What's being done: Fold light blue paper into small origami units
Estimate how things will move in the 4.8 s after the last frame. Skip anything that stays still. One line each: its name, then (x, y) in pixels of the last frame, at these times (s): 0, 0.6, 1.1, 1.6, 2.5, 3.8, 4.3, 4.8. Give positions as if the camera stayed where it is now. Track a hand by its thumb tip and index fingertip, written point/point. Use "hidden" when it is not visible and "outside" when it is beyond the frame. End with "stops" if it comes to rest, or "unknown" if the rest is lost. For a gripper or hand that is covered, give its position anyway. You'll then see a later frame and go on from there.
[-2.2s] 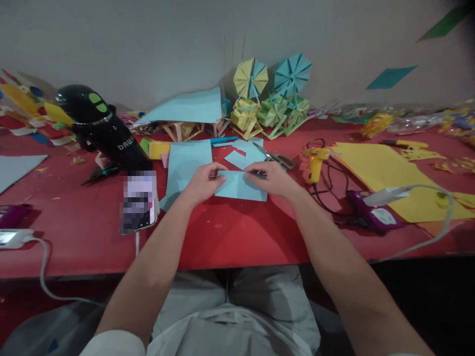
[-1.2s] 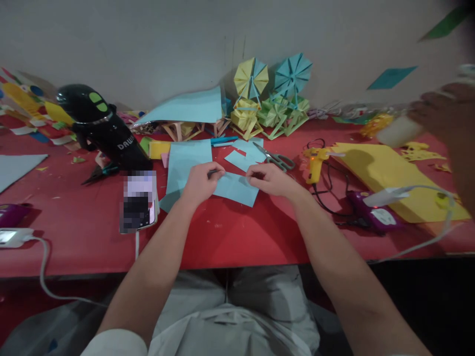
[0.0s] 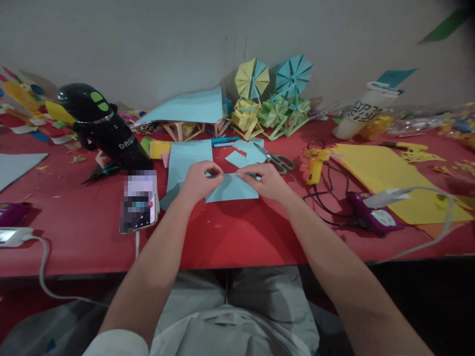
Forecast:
folded light blue paper: (232, 188) (242, 165) (233, 164) (229, 166) (231, 197) (220, 196) (229, 182) (236, 185)
left hand: (220, 176)/(222, 177) (213, 173)/(213, 174) (224, 164)/(223, 170) (232, 166)/(226, 173) (220, 184)/(225, 176) unknown
right hand: (238, 174)/(234, 178) (258, 157)/(255, 160) (245, 171)/(243, 163) (238, 168)/(231, 175) (241, 188)/(252, 190) (229, 183)/(222, 182) (237, 178)/(233, 176) (243, 172)/(246, 161)

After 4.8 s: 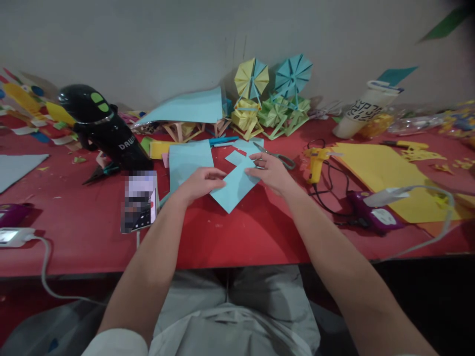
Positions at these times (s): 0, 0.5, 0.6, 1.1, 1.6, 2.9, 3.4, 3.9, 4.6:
folded light blue paper: (236, 185) (240, 186) (237, 186) (230, 186) (234, 188) (239, 194) (239, 194) (240, 197) (233, 194)
left hand: (226, 181)/(228, 176) (230, 177)/(228, 173) (229, 176)/(229, 171) (231, 176)/(227, 167) (228, 171)/(229, 170) (235, 183)/(235, 175) (236, 181)/(236, 172) (238, 178)/(235, 181) (231, 171)/(229, 177)
right hand: (243, 172)/(246, 161) (239, 172)/(236, 167) (240, 173)/(235, 168) (244, 172)/(232, 172) (235, 177)/(239, 174) (235, 173)/(241, 179) (236, 169)/(241, 177) (234, 175)/(242, 181) (234, 173)/(240, 182)

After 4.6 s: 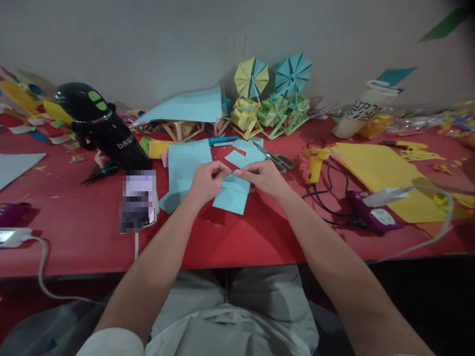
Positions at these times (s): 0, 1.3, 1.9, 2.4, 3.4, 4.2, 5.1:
folded light blue paper: (232, 194) (233, 180) (227, 178) (230, 181) (236, 181) (239, 182) (233, 181)
left hand: (231, 171)/(229, 177) (229, 176)/(231, 176) (224, 165)/(225, 170) (229, 176)/(232, 170) (238, 175)/(232, 171) (240, 177)/(232, 175) (229, 170)/(226, 173)
right hand: (234, 173)/(240, 181) (238, 179)/(237, 170) (241, 177)/(229, 173) (233, 178)/(232, 173) (237, 171)/(240, 174) (237, 168)/(239, 175) (233, 175)/(242, 184)

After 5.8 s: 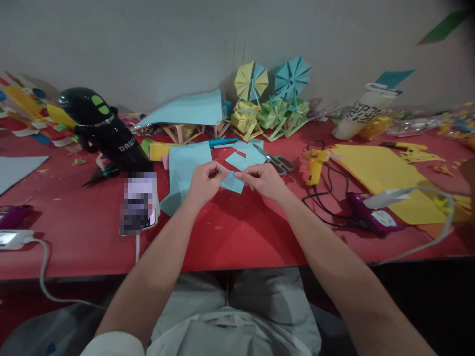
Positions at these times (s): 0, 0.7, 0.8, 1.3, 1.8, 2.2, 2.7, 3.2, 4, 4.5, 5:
folded light blue paper: (233, 183) (235, 188) (236, 188) (233, 168) (231, 166) (231, 175) (237, 179) (229, 178) (238, 183) (235, 186) (236, 186)
left hand: (229, 171)/(226, 178) (233, 177)/(231, 183) (235, 177)/(233, 182) (227, 164)/(223, 163) (223, 170)/(221, 158) (221, 173)/(228, 163) (236, 172)/(235, 167) (228, 175)/(226, 162) (234, 184)/(231, 176) (230, 183)/(233, 174) (230, 178)/(228, 172)
right hand: (234, 176)/(244, 186) (235, 179)/(240, 186) (236, 180)/(242, 186) (239, 171)/(236, 173) (239, 170)/(238, 156) (235, 177)/(234, 179) (228, 187)/(239, 185) (233, 175)/(232, 164) (245, 166)/(249, 163) (243, 167)/(252, 173) (236, 174)/(250, 181)

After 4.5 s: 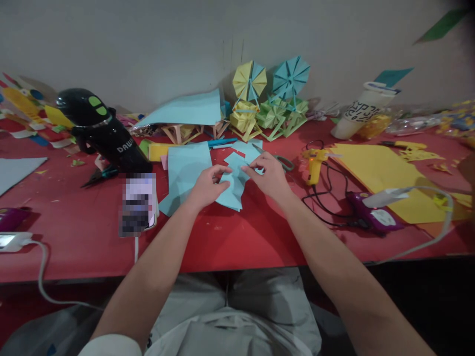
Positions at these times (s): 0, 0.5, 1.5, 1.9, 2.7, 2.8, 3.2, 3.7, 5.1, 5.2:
folded light blue paper: (234, 186) (235, 186) (236, 180) (226, 163) (239, 168) (238, 167) (238, 179) (238, 183) (232, 171) (231, 169)
left hand: (229, 183)/(232, 174) (229, 178)/(227, 172) (230, 164)/(230, 171) (215, 156)/(218, 165) (229, 162)/(230, 174) (233, 165)/(232, 173) (236, 177)/(233, 178) (234, 174)/(232, 180) (228, 162)/(226, 171) (226, 162)/(224, 170)
right hand: (242, 167)/(251, 173) (235, 174)/(249, 181) (236, 175)/(240, 182) (236, 168)/(239, 171) (245, 172)/(241, 173) (245, 172)/(236, 170) (237, 171)/(235, 172) (236, 173)/(235, 175) (228, 178)/(221, 174) (228, 179)/(221, 172)

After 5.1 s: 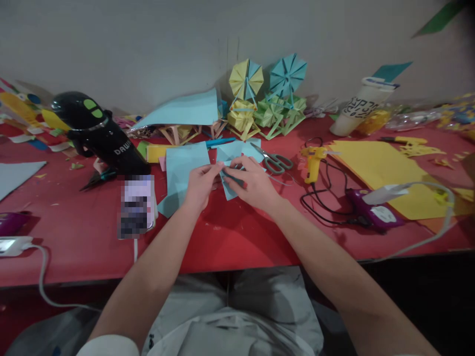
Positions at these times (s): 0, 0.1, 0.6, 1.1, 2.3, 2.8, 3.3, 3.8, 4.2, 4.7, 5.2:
folded light blue paper: (229, 171) (229, 168) (227, 165) (225, 164) (224, 169) (225, 167) (228, 166) (231, 167) (229, 169) (228, 176) (225, 185)
left hand: (225, 162)/(223, 171) (223, 162)/(221, 171) (219, 161)/(217, 168) (218, 161)/(214, 169) (230, 171)/(224, 169) (229, 168)/(223, 167) (222, 166)/(216, 173) (218, 163)/(224, 165) (215, 160)/(219, 166) (226, 176)/(219, 167) (223, 168)/(221, 170)
right hand: (226, 178)/(219, 175) (225, 179)/(219, 172) (233, 164)/(235, 168) (234, 166)/(240, 178) (233, 173)/(238, 180) (232, 171)/(244, 179) (236, 170)/(248, 178) (238, 169)/(249, 177) (242, 169)/(237, 168) (239, 167)/(237, 161) (234, 173)/(232, 170)

